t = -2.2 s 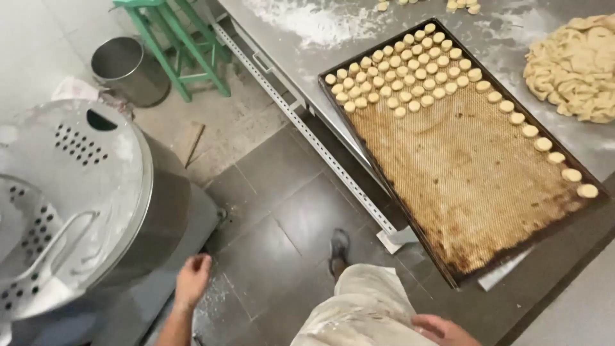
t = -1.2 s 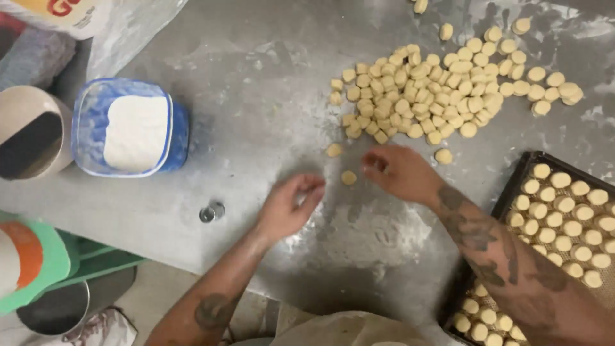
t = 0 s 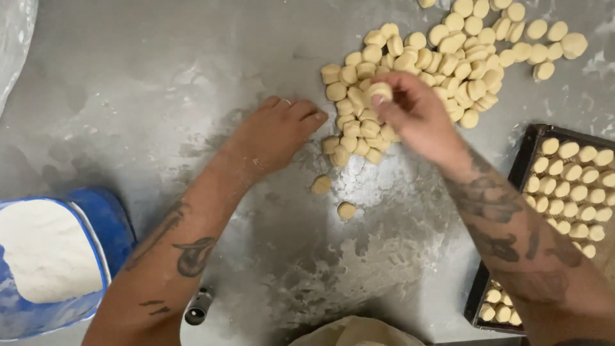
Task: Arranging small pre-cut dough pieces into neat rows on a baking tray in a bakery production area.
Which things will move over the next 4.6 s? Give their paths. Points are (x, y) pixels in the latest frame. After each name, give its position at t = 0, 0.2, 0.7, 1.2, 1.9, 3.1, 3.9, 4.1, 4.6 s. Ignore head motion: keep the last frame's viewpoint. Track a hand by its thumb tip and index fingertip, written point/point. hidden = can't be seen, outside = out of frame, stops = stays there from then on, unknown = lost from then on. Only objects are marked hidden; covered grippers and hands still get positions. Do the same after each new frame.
stack of round dough pieces: (301, 125) (301, 131) (334, 69) (311, 112) (331, 104) (567, 308) (558, 307) (569, 308) (563, 328)
stack of round dough pieces: (380, 94) (409, 53) (416, 82) (396, 66) (452, 128) outside (583, 312) (595, 323) (570, 327)
left hand: (301, 139)/(317, 123) (300, 145)/(307, 117) (340, 69)/(337, 68) (314, 135)/(321, 88) (336, 122)/(329, 85) (577, 323)/(576, 296) (561, 319)/(560, 299) (571, 321)/(570, 306) (573, 342)/(572, 321)
right hand: (375, 103)/(372, 80) (403, 49)/(407, 58) (408, 100)/(414, 64) (385, 78)/(395, 54) (446, 155)/(455, 100) (610, 314)/outside (574, 312)/(583, 299) (580, 319)/(592, 307) (565, 332)/(573, 318)

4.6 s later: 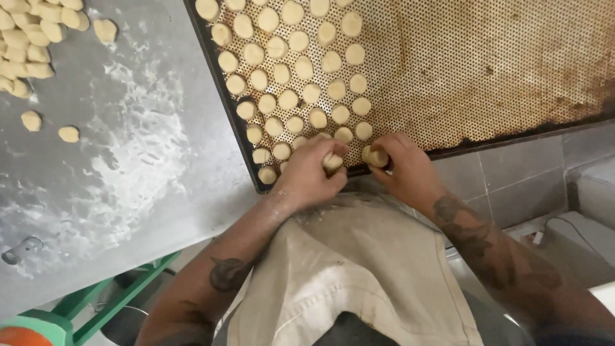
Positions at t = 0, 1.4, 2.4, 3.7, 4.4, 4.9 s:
stack of round dough pieces: (332, 161) (347, 159) outside hidden hidden hidden
stack of round dough pieces: (375, 157) (368, 155) outside hidden hidden hidden
stack of round dough pieces: hidden hidden hidden (81, 22) (90, 1) (67, 10)
left hand: (346, 172)/(346, 150) (346, 164)/(344, 156) outside (3, 48)/outside (28, 35)/(26, 19) (57, 46)/(44, 25)
right hand: (373, 165)/(372, 146) (369, 158)/(369, 148) outside (80, 31)/(94, 23) (96, 17)/outside (63, 20)/outside

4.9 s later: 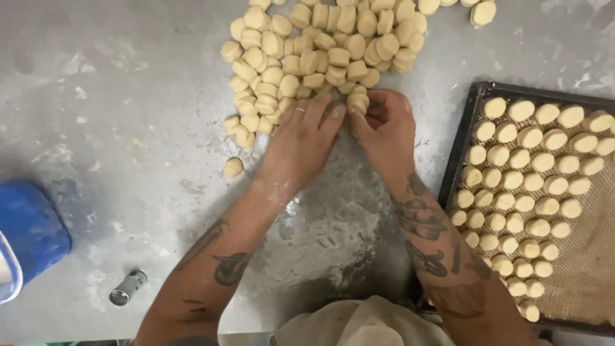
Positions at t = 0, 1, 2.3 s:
stack of round dough pieces: (345, 133) (349, 162) outside
stack of round dough pieces: (357, 101) (449, 232) outside
left hand: (331, 127)/(338, 110) (351, 172)/(342, 135) outside
right hand: (352, 110)/(369, 93) (461, 244)/(452, 204) outside

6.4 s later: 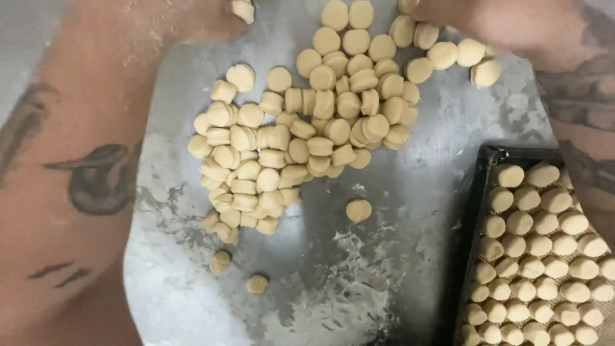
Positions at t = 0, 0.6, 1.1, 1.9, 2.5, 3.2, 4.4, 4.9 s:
stack of round dough pieces: (242, 10) (367, 296) outside outside outside outside hidden hidden
stack of round dough pieces: (408, 6) outside outside outside outside outside hidden hidden
left hand: (252, 55)/(258, 10) (374, 316)/(362, 270) outside outside outside outside (291, 208)/(284, 190) (281, 184)/(265, 172)
right hand: outside/(430, 11) outside outside outside outside outside (335, 148)/(333, 137) (328, 148)/(333, 143)

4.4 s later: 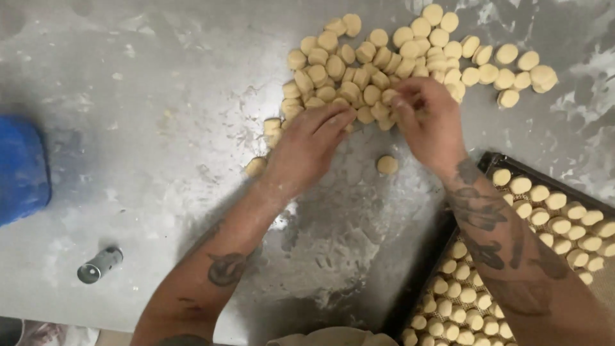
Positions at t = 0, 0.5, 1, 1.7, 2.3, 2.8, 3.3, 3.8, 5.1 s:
stack of round dough pieces: (347, 119) hidden hidden (334, 137) (380, 124) (370, 164) (395, 263) outside outside
stack of round dough pieces: (391, 97) (392, 105) (372, 163) (401, 173) (420, 155) (382, 193) (485, 299) outside outside
left hand: (346, 132)/(351, 112) (350, 107)/(341, 94) (340, 126)/(368, 80) (342, 150)/(333, 119) (389, 133)/(384, 101) (358, 167)/(376, 141) (411, 277)/(405, 242) outside outside
right hand: (398, 98)/(399, 89) (393, 96)/(392, 99) (372, 178)/(373, 153) (396, 183)/(394, 162) (409, 164)/(414, 132) (371, 208)/(385, 187) (478, 310)/(471, 272) outside outside

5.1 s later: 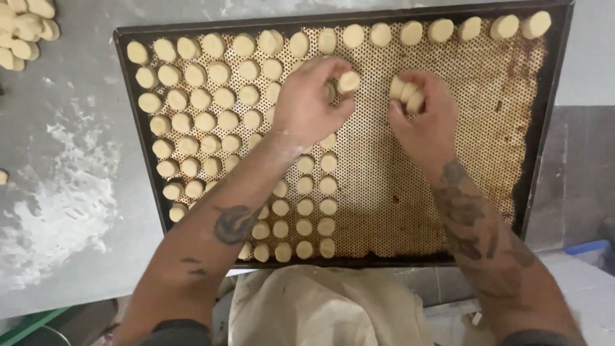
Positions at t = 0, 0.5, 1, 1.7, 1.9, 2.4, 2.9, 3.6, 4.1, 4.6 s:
stack of round dough pieces: (343, 85) (355, 61) (355, 94) (357, 87) (353, 87) (356, 108) hidden hidden hidden hidden
stack of round dough pieces: (406, 93) (383, 68) (381, 93) (377, 87) (402, 110) (375, 110) hidden hidden hidden hidden
stack of round dough pieces: hidden hidden hidden hidden hidden hidden hidden (5, 75) outside outside
left hand: (352, 93)/(351, 70) (349, 77)/(353, 61) (360, 109)/(357, 82) (355, 100)/(358, 91) (339, 108)/(354, 84) (356, 122)/(358, 114) (265, 172)/(268, 153) (13, 82)/(2, 78) outside outside
right hand: (393, 102)/(402, 79) (372, 72)/(378, 52) (371, 101)/(385, 88) (379, 97)/(377, 86) (380, 104)/(382, 82) (367, 122)/(375, 107) (332, 163)/(344, 146) (8, 69)/(41, 65) outside outside

